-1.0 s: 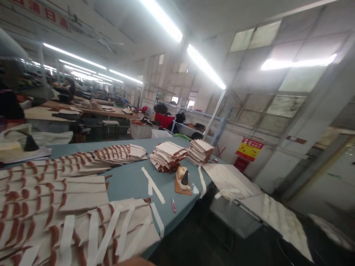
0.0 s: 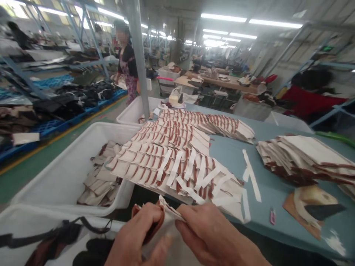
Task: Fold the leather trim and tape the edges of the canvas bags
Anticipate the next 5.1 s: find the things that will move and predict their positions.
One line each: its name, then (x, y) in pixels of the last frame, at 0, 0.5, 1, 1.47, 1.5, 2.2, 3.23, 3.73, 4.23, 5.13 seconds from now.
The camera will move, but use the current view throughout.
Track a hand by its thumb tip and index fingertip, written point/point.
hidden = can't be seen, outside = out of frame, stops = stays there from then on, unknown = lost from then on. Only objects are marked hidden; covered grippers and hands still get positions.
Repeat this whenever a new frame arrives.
beige canvas bag with brown leather trim: (165, 236) (152, 220) (160, 235) (144, 220) (144, 221) (147, 230) (159, 225) (160, 237) (162, 232) (160, 234)
right hand: (180, 225)/(182, 233) (164, 245)/(170, 229) (152, 228)/(162, 227) (153, 231)/(160, 234) (154, 231)/(160, 233) (158, 244)/(160, 238) (156, 221)/(152, 220) (146, 219)/(143, 224) (150, 209)/(149, 217) (152, 206)/(156, 212)

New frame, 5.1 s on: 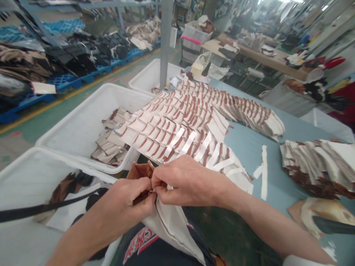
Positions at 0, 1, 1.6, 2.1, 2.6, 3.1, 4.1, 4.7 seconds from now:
beige canvas bag with brown leather trim: (166, 218) hidden hidden hidden hidden (147, 184) (160, 248) (159, 241)
white fabric strip: (173, 142) (173, 142) (173, 142) (171, 141) (166, 135) (160, 161) (181, 242) (177, 236)
right hand: (161, 186)/(165, 194) (169, 185)/(170, 186) (179, 131)/(181, 127) (176, 129)/(177, 127) (162, 130)/(166, 135) (162, 140)/(166, 149) (163, 226)/(165, 227) (166, 213)/(168, 222)

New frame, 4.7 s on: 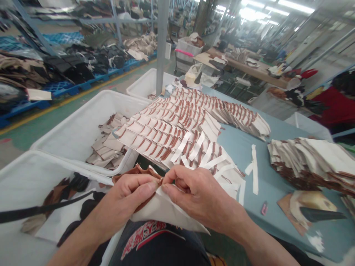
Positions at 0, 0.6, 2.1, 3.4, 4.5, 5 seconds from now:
beige canvas bag with brown leather trim: (160, 207) (161, 208) (158, 194) (148, 185) (159, 201) (154, 198)
white fabric strip: (175, 202) (177, 200) (170, 189) (158, 194) (157, 207) (165, 206)
left hand: (159, 183)/(155, 203) (160, 185)/(153, 204) (158, 179)/(158, 191) (144, 185)/(152, 189) (146, 184)/(145, 196) (145, 181)/(156, 189)
right hand: (165, 186)/(167, 193) (164, 188)/(169, 192) (163, 176)/(166, 182) (151, 178)/(155, 180) (148, 180)/(159, 186) (143, 201)/(146, 171)

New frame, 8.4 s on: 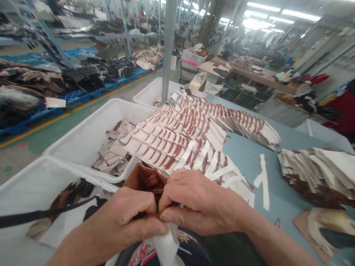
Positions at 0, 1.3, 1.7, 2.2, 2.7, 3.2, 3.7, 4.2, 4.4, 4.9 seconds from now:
beige canvas bag with brown leather trim: (158, 218) (165, 204) (161, 213) (161, 224) (157, 239) (163, 241) (161, 237) (161, 234) (158, 230) (153, 210)
left hand: (164, 215)/(142, 229) (146, 185)/(157, 176) (156, 179)/(155, 195) (155, 186)/(153, 206) (156, 192)/(148, 215) (161, 195)/(152, 219) (159, 191)/(151, 212) (157, 192)/(156, 208) (157, 190)/(156, 208) (160, 184)/(163, 193)
right hand: (156, 216)/(165, 218) (174, 177)/(175, 188) (173, 183)/(171, 190) (159, 198)/(173, 197) (156, 204)/(174, 204) (164, 209)/(177, 205) (158, 205)/(177, 204) (161, 197)/(176, 198) (166, 189)/(168, 185) (171, 184)/(168, 189)

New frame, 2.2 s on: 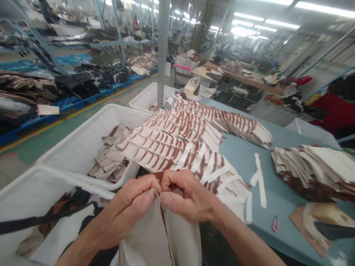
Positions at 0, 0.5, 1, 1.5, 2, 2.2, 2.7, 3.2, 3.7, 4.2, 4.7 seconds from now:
beige canvas bag with brown leather trim: (161, 225) (158, 240) (163, 241) (162, 238) (162, 236) (159, 232) (153, 213) (160, 214) (158, 214) (160, 213) (157, 215)
left hand: (154, 190)/(152, 209) (156, 195)/(148, 218) (160, 197)/(153, 222) (158, 193)/(152, 215) (157, 195)/(155, 211) (156, 193)/(155, 211) (158, 187)/(162, 196) (158, 182)/(157, 199) (160, 189)/(156, 205) (165, 186)/(152, 201) (153, 193)/(154, 207)
right hand: (158, 201)/(172, 199) (156, 206)/(173, 206) (163, 211)/(176, 207) (158, 208)/(176, 205) (160, 200)/(174, 200) (165, 192)/(167, 188) (169, 187)/(167, 192) (166, 180)/(170, 187) (160, 188)/(168, 187) (160, 185)/(164, 169) (152, 203)/(148, 181)

